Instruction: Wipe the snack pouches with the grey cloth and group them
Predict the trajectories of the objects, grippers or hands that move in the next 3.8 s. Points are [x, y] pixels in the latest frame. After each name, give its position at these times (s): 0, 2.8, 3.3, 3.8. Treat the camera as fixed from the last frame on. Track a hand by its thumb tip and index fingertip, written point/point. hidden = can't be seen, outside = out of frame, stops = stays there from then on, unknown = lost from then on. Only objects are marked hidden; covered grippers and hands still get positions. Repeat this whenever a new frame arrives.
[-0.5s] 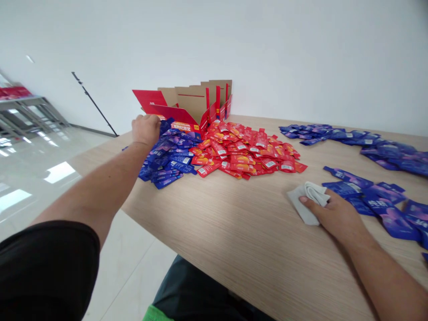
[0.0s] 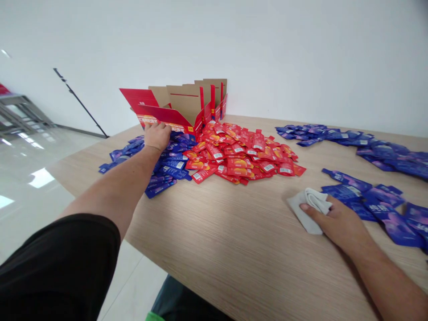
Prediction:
folded grey cloth: [309, 210] hidden [331, 193] [296, 225]
blue snack pouch: hidden [406, 202] [317, 221] [287, 239]
left hand: [169, 132]/[170, 132] [404, 209]/[402, 209] [327, 183]/[316, 181] [299, 202]/[284, 198]

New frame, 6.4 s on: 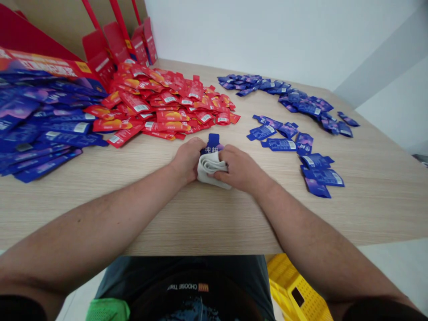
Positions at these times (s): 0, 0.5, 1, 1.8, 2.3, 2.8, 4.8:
folded grey cloth: [213, 169] [215, 173] [237, 149] [228, 147] [233, 144] [232, 145] [226, 153]
blue snack pouch: hidden [211, 153] [215, 154] [211, 157] [214, 160] [214, 161] [211, 156]
right hand: [211, 170]/[215, 164] [212, 177]/[215, 169] [233, 141]/[232, 139] [223, 144]/[225, 137] [227, 145]/[231, 139] [226, 147]/[230, 143] [221, 158]/[229, 153]

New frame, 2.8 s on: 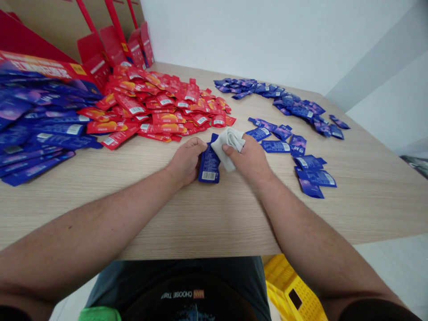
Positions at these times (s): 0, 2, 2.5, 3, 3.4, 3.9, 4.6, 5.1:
folded grey cloth: [228, 147] [222, 154] [211, 171] [210, 171] [234, 137] [245, 139] [238, 145] [235, 147]
blue snack pouch: [210, 162] [208, 158] [208, 150] [210, 149] [215, 165] [206, 151] [13, 90] [22, 96]
left hand: [209, 146]/[203, 147] [203, 145]/[200, 144] [203, 145]/[199, 145] [206, 147]/[200, 147] [214, 150]/[209, 150] [201, 134]/[196, 139] outside [49, 119]/[57, 125]
right hand: [222, 148]/[226, 144] [217, 160]/[225, 154] [209, 174]/[213, 167] [208, 173]/[213, 166] [231, 139]/[237, 136] [240, 137]/[243, 135] [233, 141]/[238, 142] [231, 144]/[236, 144]

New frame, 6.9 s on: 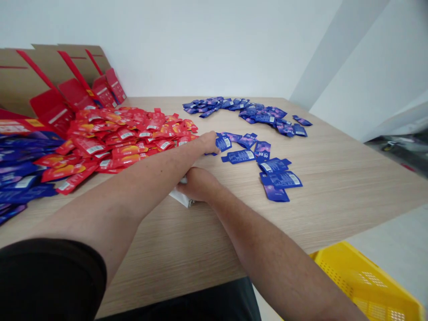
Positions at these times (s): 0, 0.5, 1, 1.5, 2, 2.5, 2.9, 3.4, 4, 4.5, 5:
folded grey cloth: [181, 194] [167, 189] [162, 198] [167, 191] [168, 196] [175, 181] [177, 181] [176, 182] [181, 174] [177, 180] [175, 184]
blue snack pouch: [221, 144] [176, 154] [142, 177] [149, 200] [151, 212] [154, 196] [146, 206] [149, 214] [149, 213] [151, 215] [148, 205]
left hand: [220, 154]/[216, 138] [171, 152]/[167, 150] [153, 173]/[149, 169] [154, 175]/[152, 180] [160, 179]/[156, 187] [159, 181]/[154, 186] [156, 187]/[150, 189] [160, 191]/[157, 193] [159, 193]/[153, 196] [160, 193]/[155, 196] [157, 186]/[150, 189]
right hand: [172, 185]/[180, 179] [162, 190]/[171, 183] [153, 204]/[162, 192] [160, 191]/[169, 185] [163, 197]/[167, 190] [170, 182]/[179, 183] [174, 178]/[181, 177] [172, 179]/[180, 177] [175, 174]/[184, 172] [171, 177]/[180, 174] [169, 185]/[176, 181]

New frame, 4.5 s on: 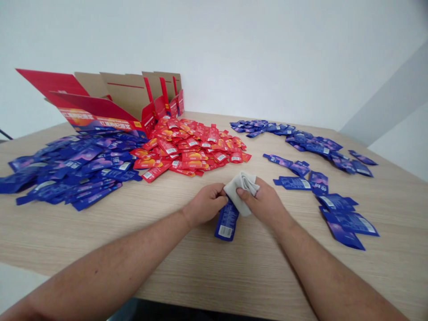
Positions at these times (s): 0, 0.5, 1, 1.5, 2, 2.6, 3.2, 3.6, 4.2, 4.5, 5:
folded grey cloth: [241, 191] [239, 194] [232, 200] [253, 178] [235, 198] [242, 190] [243, 189] [236, 198] [233, 198] [242, 196] [246, 188]
blue snack pouch: [227, 218] [228, 208] [226, 197] [227, 194] [219, 202] [228, 192] [232, 220] [228, 196] [221, 174] [220, 174] [226, 186]
left hand: [227, 199]/[223, 201] [229, 193]/[221, 194] [224, 189]/[217, 190] [221, 183]/[213, 185] [229, 188]/[226, 186] [229, 185]/[222, 188] [231, 202]/[226, 203] [228, 188]/[220, 190] [218, 180]/[211, 182] [219, 179]/[215, 177] [222, 184]/[219, 181]
right hand: [239, 187]/[241, 186] [235, 194]/[237, 191] [229, 202]/[235, 199] [249, 178]/[252, 174] [230, 196]/[230, 189] [237, 188]/[239, 183] [242, 185]/[244, 180] [233, 197]/[238, 193] [229, 204]/[233, 197] [238, 199]/[241, 191] [240, 191]/[244, 184]

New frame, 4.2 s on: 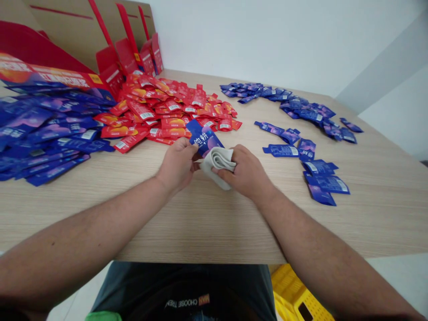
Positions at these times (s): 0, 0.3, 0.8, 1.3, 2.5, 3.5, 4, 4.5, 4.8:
folded grey cloth: [218, 167] [228, 163] [232, 155] [255, 141] [239, 151] [224, 158] [221, 173] [223, 181] [218, 165]
blue snack pouch: [204, 140] [202, 139] [209, 153] [220, 175] [49, 129] hidden hidden hidden hidden
blue snack pouch: [282, 151] [282, 151] [282, 151] [282, 151] [282, 151] [282, 151] [282, 151] [285, 150] [270, 139]
left hand: [201, 147]/[193, 150] [201, 145]/[198, 144] [204, 151]/[201, 148] [213, 170]/[211, 165] [33, 124]/[25, 116] [210, 151]/[207, 142] [279, 147]/[280, 141] [272, 152]/[275, 149] [268, 130]/[265, 127]
right hand: [213, 172]/[218, 166] [222, 167]/[227, 159] [225, 158]/[231, 151] [250, 136]/[255, 133] [234, 147]/[241, 148] [223, 154]/[229, 153] [217, 157]/[215, 143] [215, 160]/[208, 149] [216, 160]/[219, 151]

